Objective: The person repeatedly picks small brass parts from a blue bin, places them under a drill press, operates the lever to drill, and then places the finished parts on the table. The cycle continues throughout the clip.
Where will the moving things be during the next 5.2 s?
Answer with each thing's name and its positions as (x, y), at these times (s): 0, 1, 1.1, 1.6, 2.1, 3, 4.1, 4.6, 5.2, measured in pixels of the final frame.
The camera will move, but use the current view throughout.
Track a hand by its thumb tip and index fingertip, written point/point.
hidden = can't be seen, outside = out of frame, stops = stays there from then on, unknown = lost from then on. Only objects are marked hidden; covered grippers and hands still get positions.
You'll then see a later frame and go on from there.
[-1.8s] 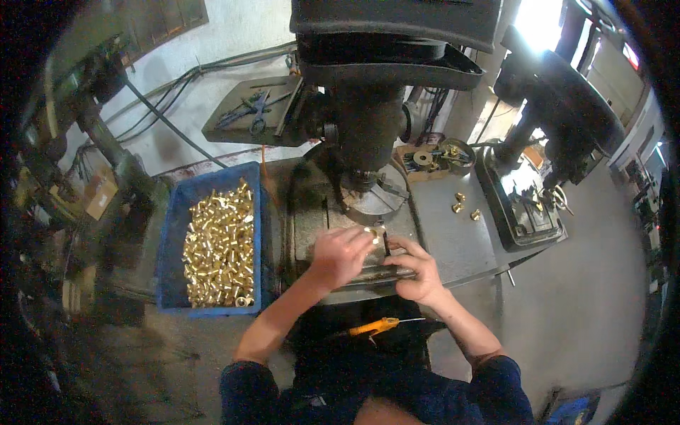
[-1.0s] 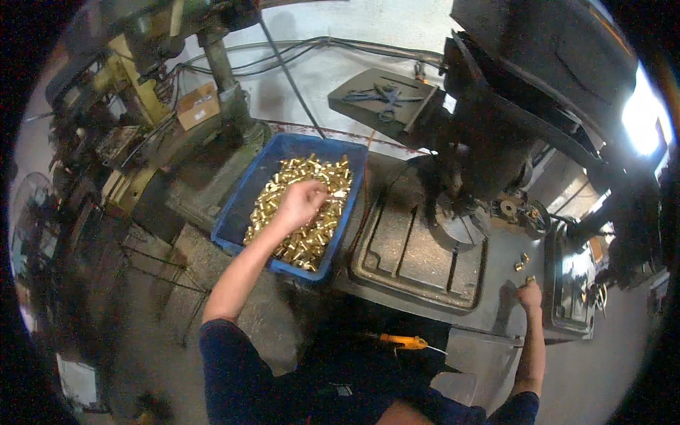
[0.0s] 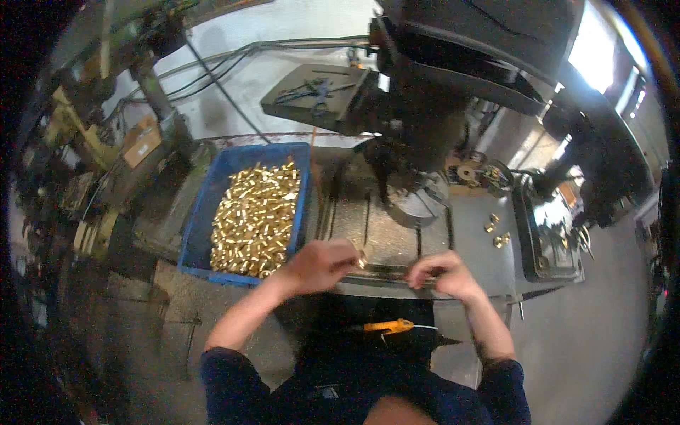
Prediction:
small brass fitting: (361, 258) (416, 265) (416, 264) (396, 214) (398, 210) (398, 209) (400, 199) (405, 226) (441, 253)
left hand: (353, 267)/(357, 258) (408, 259)/(415, 263) (410, 258)/(417, 261) (394, 207)/(391, 208) (396, 206)/(392, 207) (395, 205)/(389, 205) (396, 217)/(400, 206) (399, 234)/(402, 222) (412, 267)/(424, 253)
right hand: (435, 285)/(415, 278) (438, 274)/(424, 269) (438, 272)/(425, 266) (484, 255)/(467, 240) (545, 72)/(540, 66) (538, 246)/(533, 254) (532, 247)/(529, 256) (463, 272)/(468, 246) (433, 278)/(434, 254)

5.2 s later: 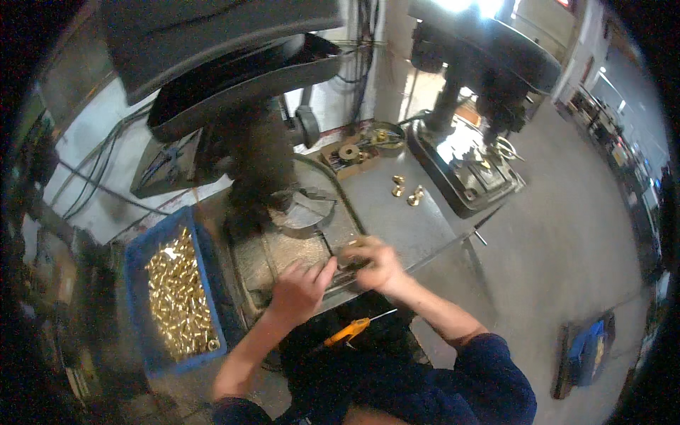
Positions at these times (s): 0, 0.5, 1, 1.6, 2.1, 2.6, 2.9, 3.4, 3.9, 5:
small brass fitting: (348, 253) (436, 195) stops
small brass fitting: hidden hidden hidden hidden hidden (273, 297) (299, 296) (301, 267) (292, 230) (292, 228)
left hand: (328, 279)/(331, 261) (183, 291)/(175, 281) (199, 290)/(194, 286) (200, 290)/(198, 287) (197, 291)/(190, 283) (279, 303)/(267, 293) (294, 296)/(294, 288) (299, 262)/(306, 261) (290, 225)/(289, 225) (292, 224)/(289, 226)
right hand: (358, 276)/(348, 253) (434, 200)/(437, 195) (438, 213)/(433, 207) (418, 229)/(405, 221) (404, 249)/(391, 240) (320, 298)/(294, 298) (341, 296)/(320, 295) (355, 259)/(338, 259) (396, 204)/(376, 202) (436, 200)/(443, 218)

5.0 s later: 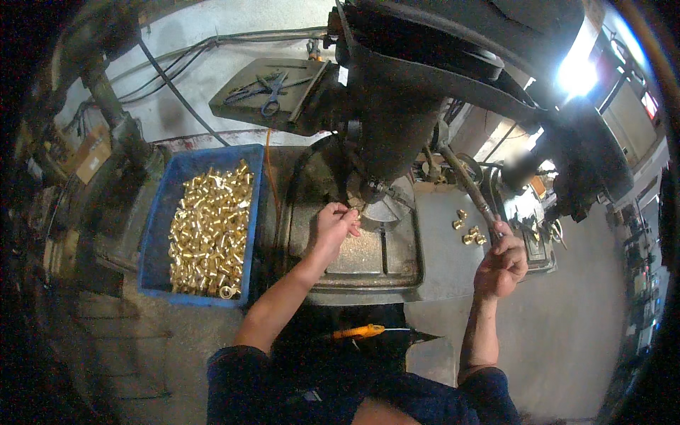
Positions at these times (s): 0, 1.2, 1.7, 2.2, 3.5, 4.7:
small brass fitting: (356, 216) (357, 210) (367, 239) hidden (458, 227) (458, 227)
small brass fitting: hidden hidden hidden hidden (289, 235) (355, 219)
left hand: (355, 212)/(349, 212) (355, 223)/(358, 215) (375, 245)/(383, 232) (362, 262)/(376, 238) (285, 238)/(288, 227) (353, 212)/(350, 213)
right hand: (505, 249)/(503, 265) (509, 258)/(505, 263) (432, 281)/(436, 248) (449, 259)/(445, 247) (389, 309)/(369, 288) (465, 239)/(453, 231)

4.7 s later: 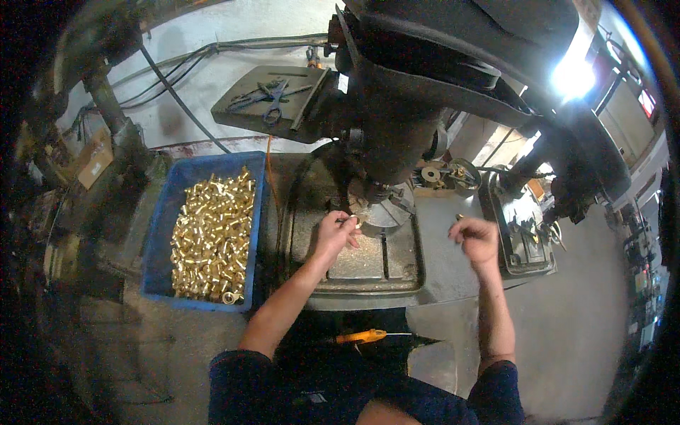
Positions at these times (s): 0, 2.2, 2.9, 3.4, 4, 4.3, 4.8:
small brass fitting: (357, 223) (360, 212) (390, 255) (443, 248) (477, 242) stops
left hand: (355, 216)/(352, 217) (358, 227)/(359, 218) (382, 265)/(393, 253) (301, 248)/(305, 228) (253, 246)/(246, 232) (239, 258)/(243, 250) (241, 237)/(242, 244)
right hand: (465, 242)/(453, 234) (505, 248)/(507, 263) (381, 294)/(380, 265) (462, 254)/(460, 241) (471, 254)/(470, 243) (468, 261)/(463, 250) (441, 290)/(425, 274)

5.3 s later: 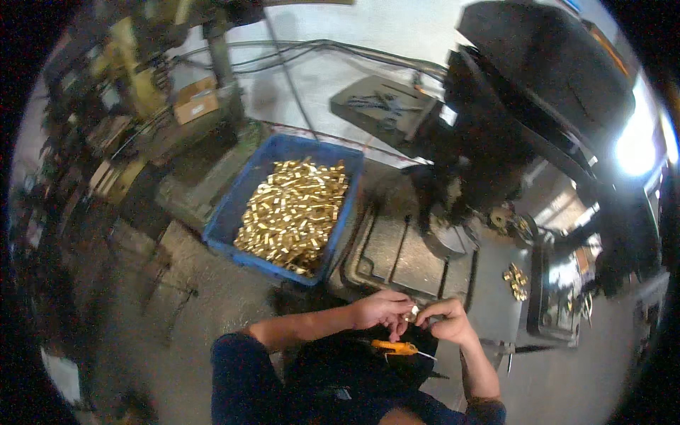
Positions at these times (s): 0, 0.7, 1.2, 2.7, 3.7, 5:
drill press feed lever: hidden hidden hidden (566, 192) (535, 238) hidden
small brass fitting: (412, 312) (431, 247) (432, 238) (433, 240) (433, 232) hidden
left hand: (411, 303)/(412, 317) (425, 242)/(424, 254) (428, 228)/(425, 242) (431, 232)/(429, 239) (427, 243)/(425, 240) (332, 214)/(330, 197)
right hand: (431, 326)/(421, 321) (464, 310)/(457, 300) (540, 235)/(533, 224) (613, 187)/(605, 200) (548, 295)/(544, 305) (505, 307)/(507, 308)

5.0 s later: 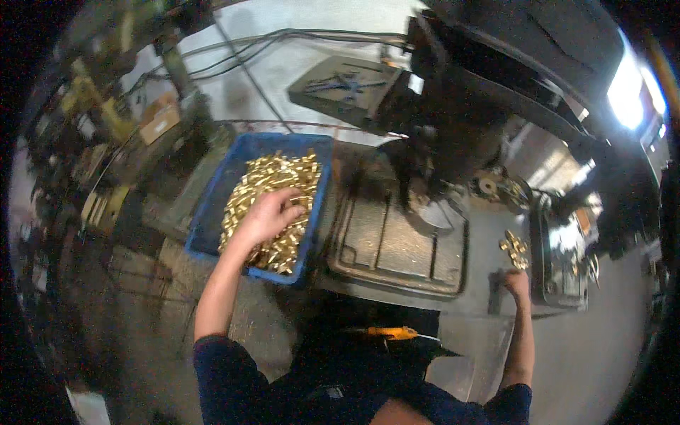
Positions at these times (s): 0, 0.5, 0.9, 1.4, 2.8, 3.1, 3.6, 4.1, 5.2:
drill press feed lever: hidden hidden hidden hidden hidden hidden hidden (531, 198) (539, 188)
small brass fitting: hidden hidden hidden (289, 205) (401, 243) (409, 220) (416, 220) (412, 219) (416, 207)
left hand: (301, 209)/(297, 192) (303, 211)/(294, 204) (308, 208)/(299, 207) (293, 213)/(293, 204) (400, 240)/(400, 237) (409, 214)/(405, 214) (416, 212)/(411, 213) (411, 212)/(407, 213) (409, 223)/(416, 214)
right hand: (507, 276)/(509, 276) (509, 274)/(515, 261) (508, 278)/(502, 277) outside (458, 273)/(452, 268) (493, 265)/(485, 257) (568, 95)/(567, 94) (569, 280)/(559, 276) (590, 234)/(580, 244)

